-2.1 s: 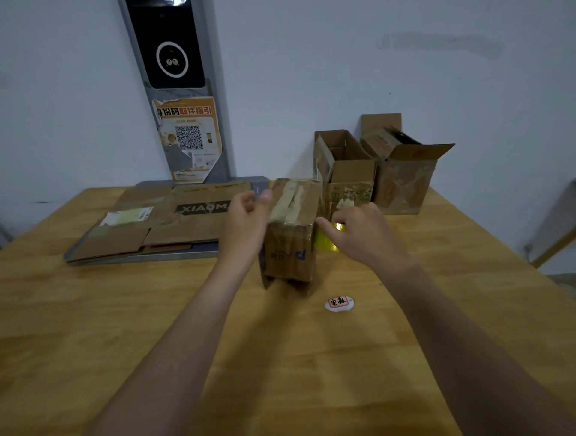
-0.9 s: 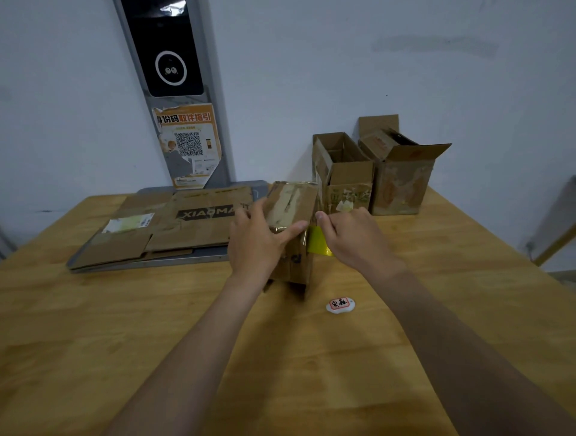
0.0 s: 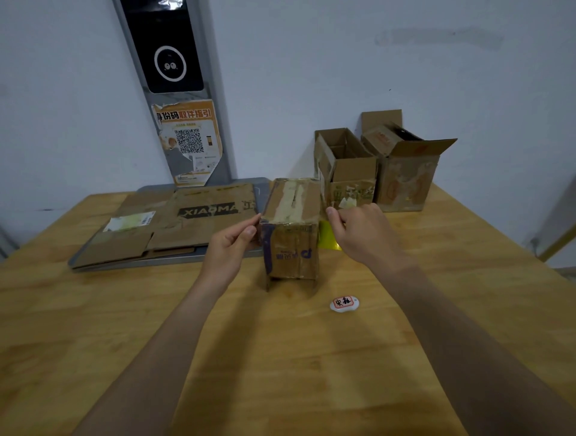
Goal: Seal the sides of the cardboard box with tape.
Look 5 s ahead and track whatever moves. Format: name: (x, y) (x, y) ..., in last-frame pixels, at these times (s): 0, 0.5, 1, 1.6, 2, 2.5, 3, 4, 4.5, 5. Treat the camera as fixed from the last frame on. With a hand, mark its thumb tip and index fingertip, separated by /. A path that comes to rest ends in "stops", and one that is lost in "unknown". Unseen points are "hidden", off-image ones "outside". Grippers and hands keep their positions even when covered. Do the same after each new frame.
small cardboard box with purple print: (292, 233) (291, 233) (283, 233) (293, 231) (295, 230) (281, 221) (292, 213) (283, 229) stops
yellow tape roll: (330, 236) (326, 236) (305, 248) (316, 251) (312, 249) (283, 282) (280, 240) (274, 273) (266, 278) (271, 277)
left hand: (253, 228)/(262, 214) (260, 229)/(256, 215) (276, 223)/(279, 217) (291, 233)/(278, 224) (292, 234)/(280, 221) (294, 227)/(268, 169) (289, 191)/(257, 193) (299, 233)/(299, 242) (293, 243)/(286, 252) (297, 245)/(297, 258)
right hand: (331, 205)/(346, 235) (327, 208)/(344, 236) (292, 236)/(305, 246) (305, 248)/(308, 244) (300, 245)/(315, 250) (289, 242)/(277, 153) (295, 197)/(307, 165) (294, 220)/(289, 209) (298, 227)/(296, 213) (295, 230)/(296, 212)

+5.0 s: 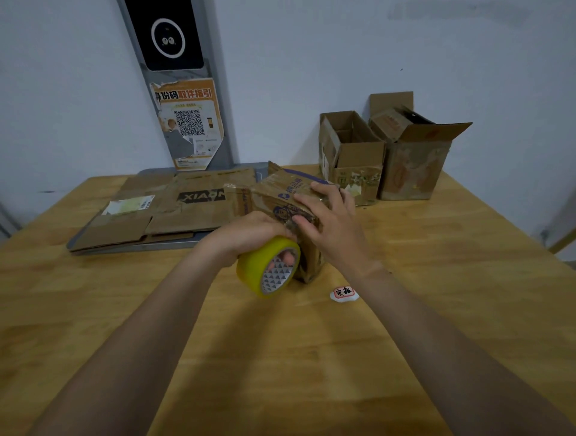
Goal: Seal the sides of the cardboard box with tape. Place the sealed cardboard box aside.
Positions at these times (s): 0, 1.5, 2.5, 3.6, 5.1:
small cardboard box with purple print: (286, 218) (290, 217) (290, 217) (293, 224) (296, 227)
yellow tape roll: (269, 265) (259, 265) (258, 265) (254, 268) (252, 250)
small white oval cutter: (344, 294) (334, 286) (294, 232) (330, 300) (330, 300)
left hand: (297, 233)/(296, 246) (278, 225)/(285, 242) (278, 226)/(276, 248) (268, 229)/(272, 246) (257, 206)/(254, 214)
right hand: (296, 217)/(297, 199) (330, 287)/(325, 286) (286, 230)/(305, 237) (320, 201)/(323, 188) (342, 209)/(334, 203)

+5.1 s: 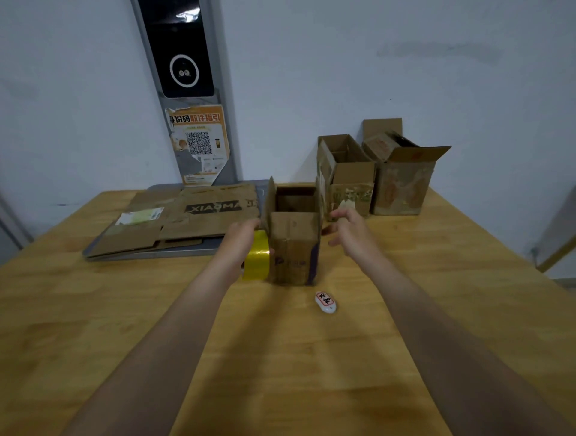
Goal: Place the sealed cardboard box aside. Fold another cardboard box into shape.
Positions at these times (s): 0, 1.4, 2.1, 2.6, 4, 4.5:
small cardboard box with purple print: (294, 236) (300, 191) (293, 167) (286, 164) stops
yellow tape roll: (255, 255) (278, 190) (250, 180) (260, 229) (166, 219) (158, 209)
large XIAOMA cardboard box: (176, 218) (176, 218) (176, 218) (176, 218) (186, 215) (188, 213)
left hand: (261, 216)/(257, 224) (290, 198)/(281, 184) (271, 192)/(265, 176) (280, 250)/(273, 223) (188, 239)/(181, 213) (177, 220)/(179, 202)
right hand: (335, 220)/(329, 214) (315, 190)/(309, 182) (310, 185)/(307, 161) (313, 277)/(316, 258) (238, 231)/(241, 220) (239, 224)/(245, 209)

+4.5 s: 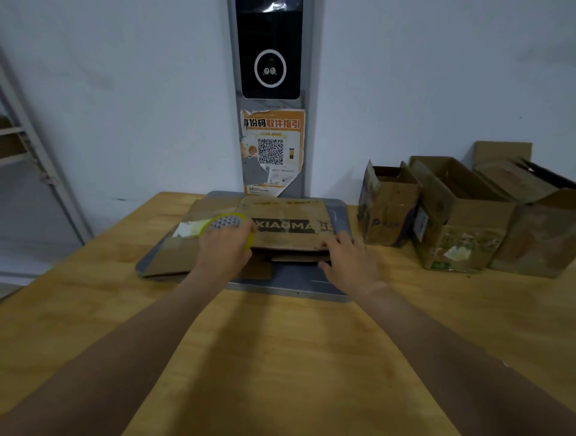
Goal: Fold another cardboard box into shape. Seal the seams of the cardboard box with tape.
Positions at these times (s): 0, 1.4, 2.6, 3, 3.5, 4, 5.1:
yellow tape roll: (226, 232) (260, 215) (255, 279) (166, 331) (255, 352) (268, 287) (417, 246)
large XIAOMA cardboard box: (252, 234) (396, 333) outside (384, 408) (424, 391) (409, 364) (406, 372)
left hand: (246, 247)/(251, 225) (322, 168)/(317, 162) (281, 202)/(269, 213) (176, 284)/(171, 263) (266, 289)/(283, 295) (335, 303)/(269, 263) (390, 209)/(402, 206)
right hand: (318, 262)/(326, 243) (502, 303)/(486, 247) (571, 398)/outside outside outside (559, 331)/outside (440, 284)/(430, 267)

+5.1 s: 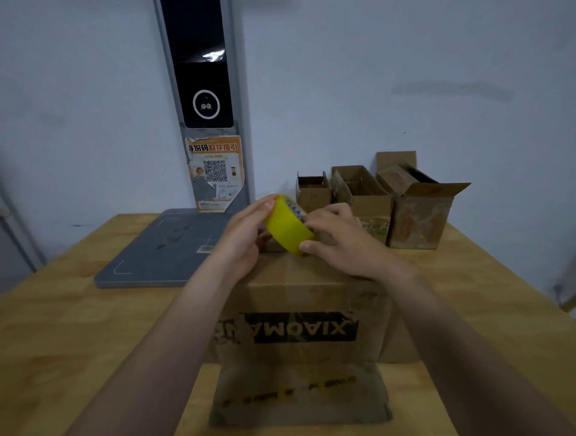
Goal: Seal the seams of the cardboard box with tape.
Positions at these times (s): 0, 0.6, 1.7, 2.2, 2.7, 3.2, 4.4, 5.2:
yellow tape roll: (290, 225) (304, 227) (318, 225) (313, 226) (291, 228) (291, 230) (286, 231) (283, 228)
left hand: (272, 203)/(283, 200) (274, 220)/(267, 221) (249, 216)/(232, 214) (212, 221)/(193, 220) (197, 243)/(170, 248) (213, 257)/(195, 269) (259, 259)/(242, 233) (279, 265)/(257, 233)
right hand: (300, 245)/(299, 237) (317, 208)/(312, 227) (336, 226)/(334, 219) (331, 222)/(335, 215) (308, 221)/(311, 211) (308, 225)/(313, 210) (308, 229)/(308, 214) (301, 225)/(298, 215)

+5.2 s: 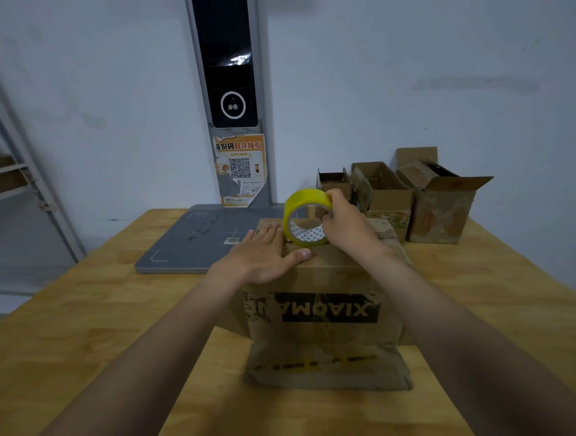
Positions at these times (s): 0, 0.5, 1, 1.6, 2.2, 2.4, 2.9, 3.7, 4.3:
yellow tape roll: (309, 218) (356, 216) (320, 220) (311, 221) (356, 219) (357, 219) (349, 220) (392, 247) (388, 254)
large XIAOMA cardboard box: (322, 298) (326, 297) (291, 302) (291, 300) (290, 299) (290, 299) (288, 299) (286, 296) (282, 297)
left hand: (306, 250)/(285, 222) (306, 251)/(278, 224) (281, 254)/(252, 230) (310, 257)/(292, 226) (308, 257)/(283, 228) (317, 255)/(284, 228) (352, 255)/(325, 225) (354, 257)/(318, 226) (384, 268)/(363, 227)
right hand: (326, 214)/(323, 205) (373, 211)/(369, 206) (336, 218)/(338, 225) (325, 222)/(330, 223) (372, 211)/(369, 209) (372, 219)/(368, 220) (366, 212)/(358, 202) (415, 246)/(401, 229) (409, 255)/(401, 240)

